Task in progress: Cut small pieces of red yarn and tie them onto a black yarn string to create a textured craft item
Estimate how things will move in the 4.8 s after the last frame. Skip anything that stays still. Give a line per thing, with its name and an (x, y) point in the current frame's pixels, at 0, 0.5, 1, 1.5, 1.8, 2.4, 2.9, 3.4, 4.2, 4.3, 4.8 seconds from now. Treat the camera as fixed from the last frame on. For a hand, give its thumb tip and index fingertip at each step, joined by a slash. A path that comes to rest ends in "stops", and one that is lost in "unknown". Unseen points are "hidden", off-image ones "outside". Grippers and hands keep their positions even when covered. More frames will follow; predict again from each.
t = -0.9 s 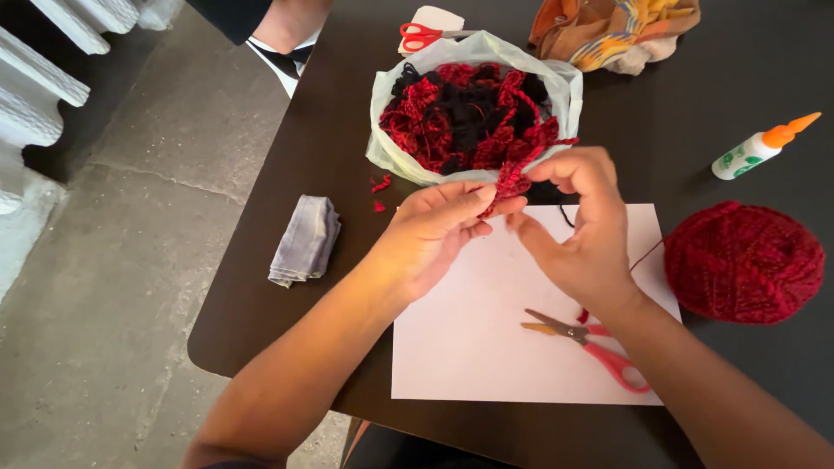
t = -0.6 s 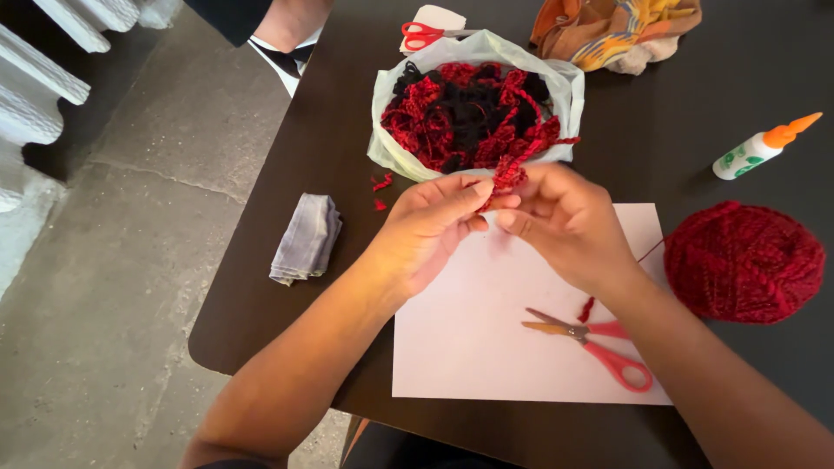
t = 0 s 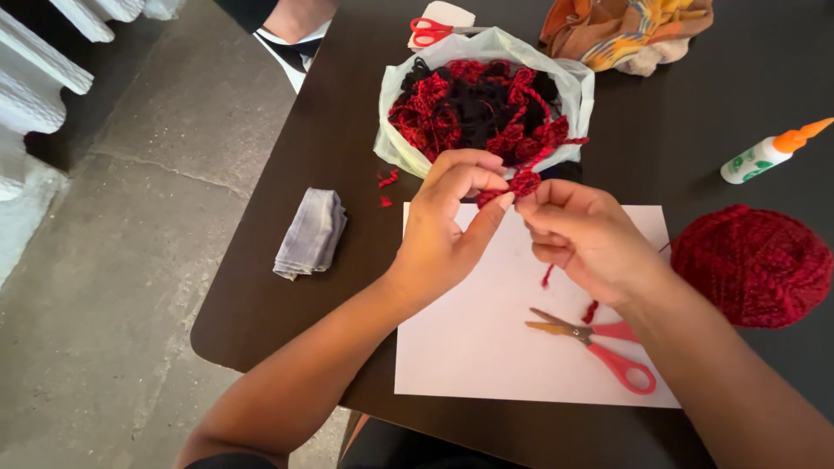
small red yarn bundle: (512, 188) (518, 198) (507, 234) (510, 221) (493, 199) (491, 225) (482, 224) (518, 243) (501, 232) stops
left hand: (510, 195)/(506, 187) (502, 200)/(506, 180) (506, 232)/(497, 247) (502, 236)/(501, 236) (485, 214)/(482, 213) (482, 227)/(477, 224) (478, 227)/(491, 232) (488, 236)/(509, 238) (511, 235)/(512, 227) (507, 232)/(505, 223) (508, 219)/(510, 217)
right hand: (527, 215)/(521, 207) (530, 216)/(532, 215) (521, 249)/(528, 248) (514, 235)/(516, 238) (508, 237)/(499, 241) (510, 248)/(499, 251) (500, 247)/(486, 242) (518, 211)/(517, 207) (517, 205)/(518, 202) (517, 208)/(517, 206) (514, 214)/(518, 207)

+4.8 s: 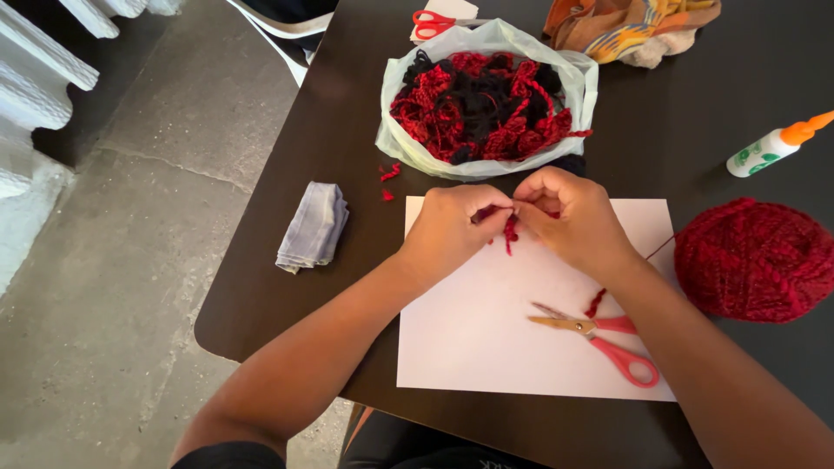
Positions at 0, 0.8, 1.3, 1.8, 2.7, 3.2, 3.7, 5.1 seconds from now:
small red yarn bundle: (507, 220) (511, 199) (510, 195) (517, 200) (521, 193) (511, 193) (514, 199) (504, 178)
left hand: (509, 213)/(512, 211) (516, 206)/(519, 193) (508, 196)/(512, 193) (513, 201)/(516, 198) (483, 185)/(480, 201) (501, 205)/(498, 205) (496, 205)/(503, 205) (497, 186)/(502, 189)
right hand: (516, 208)/(520, 201) (525, 201)/(521, 195) (542, 192)/(539, 190) (536, 208)/(524, 190) (540, 197)/(537, 194) (525, 200)/(522, 194) (532, 207)/(532, 209) (506, 229)/(496, 214)

